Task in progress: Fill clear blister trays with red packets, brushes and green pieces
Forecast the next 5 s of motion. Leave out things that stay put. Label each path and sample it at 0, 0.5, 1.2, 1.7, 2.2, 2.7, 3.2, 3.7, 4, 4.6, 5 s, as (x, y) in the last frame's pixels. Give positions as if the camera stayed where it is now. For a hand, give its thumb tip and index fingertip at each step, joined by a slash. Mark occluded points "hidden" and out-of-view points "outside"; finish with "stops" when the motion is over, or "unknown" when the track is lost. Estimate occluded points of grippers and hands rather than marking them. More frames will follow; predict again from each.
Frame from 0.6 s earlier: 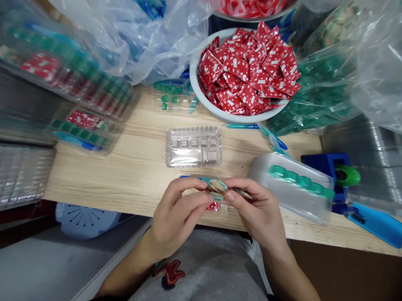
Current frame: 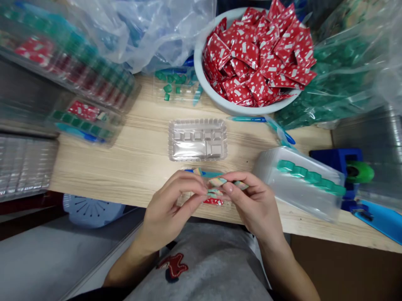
bunch of small green and tan packets: (225, 184) (223, 192) (221, 197) (215, 191) hidden hidden hidden hidden hidden hidden hidden
small green and tan packet: (214, 193) (214, 199) (206, 200) (212, 205) (177, 206) (183, 197) (184, 197) (185, 198) (184, 198) (188, 199) (188, 201)
left hand: (202, 193)/(208, 193) (198, 195)/(208, 196) (202, 199)/(209, 190) (206, 203)/(214, 200) (176, 208)/(179, 205) (181, 200)/(185, 195) (176, 199)/(180, 196) (178, 200)/(180, 197) (178, 198)/(180, 196) (183, 202)/(181, 190) (169, 188)/(167, 177)
right hand: (222, 186)/(221, 180) (219, 196)/(219, 184) (217, 197)/(214, 186) (244, 176)/(201, 165) (219, 191)/(214, 169) (197, 173)/(194, 169) (196, 172)/(196, 172) (196, 172)/(197, 171) (197, 172)/(196, 172) outside unknown

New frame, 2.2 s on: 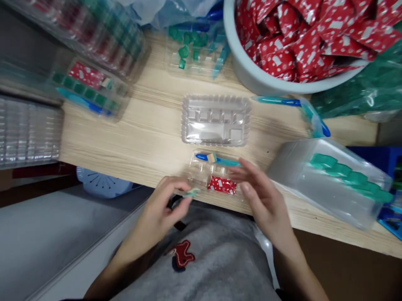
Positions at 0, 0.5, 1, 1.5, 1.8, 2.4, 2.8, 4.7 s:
small green and tan packet: (190, 193) (195, 183) (196, 183) (197, 184) (196, 184) (200, 186) stops
left hand: (188, 194)/(193, 192) (193, 186)/(197, 182) (187, 184)/(192, 182) (189, 185)/(191, 183) (190, 184)/(191, 181) (195, 189)/(193, 175) (182, 172)/(179, 160) unknown
right hand: (240, 183)/(235, 157) (212, 159)/(208, 155) (211, 158)/(210, 158) stops

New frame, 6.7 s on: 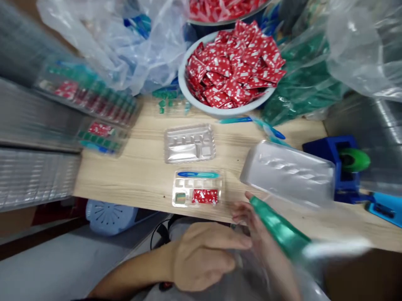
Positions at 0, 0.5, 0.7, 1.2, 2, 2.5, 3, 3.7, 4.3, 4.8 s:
clear blister tray with blue brush and red packet: (199, 188) (199, 188) (198, 188) (164, 190) (120, 181) stops
small green and tan packet: (181, 197) (181, 197) (179, 198) (145, 198) (105, 190) stops
clear blister tray with five green pieces: (289, 238) (199, 188) (199, 187) (165, 189) (119, 178) stops
empty clear blister tray: (190, 144) (190, 144) (190, 144) (190, 144) (190, 144) (189, 143) (185, 148) (179, 194) (193, 193) (196, 190)
right hand: (251, 210)/(243, 196) (220, 195)/(221, 182) (218, 192)/(221, 179) (197, 198)/(192, 187) (213, 168)/(216, 153) (210, 165)/(211, 150) (202, 159)/(208, 147) (199, 186)/(196, 174) (392, 66)/(359, 65) unknown

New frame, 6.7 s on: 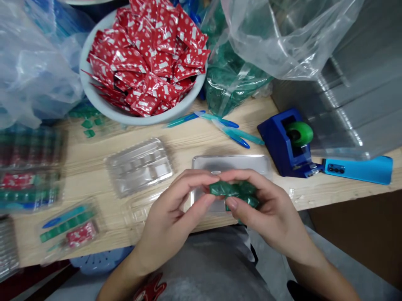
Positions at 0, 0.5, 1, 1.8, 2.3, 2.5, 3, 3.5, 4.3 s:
handful of green plastic pieces: (235, 193) (244, 210) (295, 196) (276, 197) (242, 249) (237, 257) (236, 255) (240, 248) (273, 216)
small green plastic piece: hidden (212, 201) (172, 187) (202, 178) stops
small green plastic piece: hidden hidden hidden hidden hidden hidden hidden (207, 244) (225, 196)
left hand: (210, 193)/(220, 182) (206, 204)/(219, 200) (173, 200)/(179, 195) (202, 182)/(213, 173) (219, 234)/(232, 221) (217, 264)/(212, 262) (215, 252)/(224, 236) (197, 235)/(208, 235) (221, 196)/(234, 195)
right hand: (222, 197)/(217, 179) (228, 199)/(221, 204) (276, 180)/(274, 181) (261, 182)/(258, 183) (226, 221)/(222, 247) (217, 249)/(211, 255) (240, 226)/(202, 208) (215, 243)/(205, 222) (254, 203)/(250, 201)

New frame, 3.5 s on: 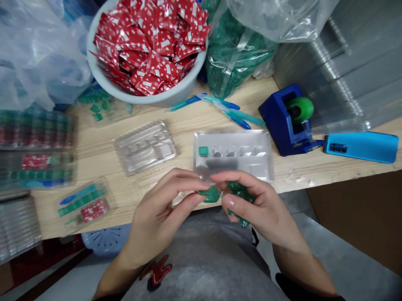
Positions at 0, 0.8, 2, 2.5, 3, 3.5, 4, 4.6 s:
handful of green plastic pieces: (239, 199) (271, 176) (257, 181) (250, 186) (259, 177) (265, 193) (266, 190) (267, 193)
small green plastic piece: (209, 194) (226, 162) (220, 152) stops
small green plastic piece: hidden hidden hidden (248, 184) (245, 169) (236, 160) (243, 176) (236, 179)
left hand: (200, 191)/(211, 188) (223, 163)/(235, 161) (239, 185)/(248, 174) (230, 181)/(240, 181) (231, 170)/(234, 176) (221, 164)/(228, 166) (225, 184)/(241, 182) (223, 175)/(221, 179)
right hand: (217, 196)/(207, 180) (253, 167)/(250, 164) (295, 151)/(236, 141) (270, 161)/(229, 150) (237, 172)/(244, 164) (258, 174)/(250, 180) (241, 180)/(239, 181) (248, 183)/(244, 187)

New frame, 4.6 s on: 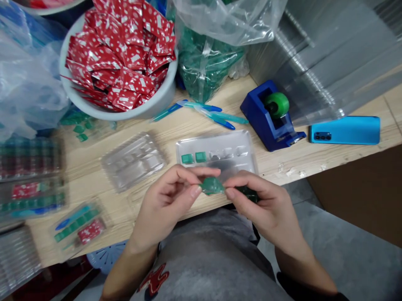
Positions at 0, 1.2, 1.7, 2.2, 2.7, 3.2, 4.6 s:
handful of green plastic pieces: (247, 195) (270, 188) (242, 196) (246, 191) (249, 193) (282, 180) (267, 192)
small green plastic piece: (212, 186) (218, 155) stops
small green plastic piece: hidden hidden hidden (224, 186) (228, 192) (232, 151) (242, 152)
left hand: (200, 183)/(199, 187) (217, 158)/(222, 149) (232, 200)/(244, 188) (218, 192)/(220, 190) (225, 198)/(236, 185) (231, 155)/(239, 147) (234, 194)/(254, 181)
right hand: (228, 186)/(224, 191) (266, 162)/(248, 167) (263, 154)/(220, 160) (227, 190)/(216, 175) (224, 192)/(230, 191) (269, 164)/(262, 155) (250, 198)/(250, 175)

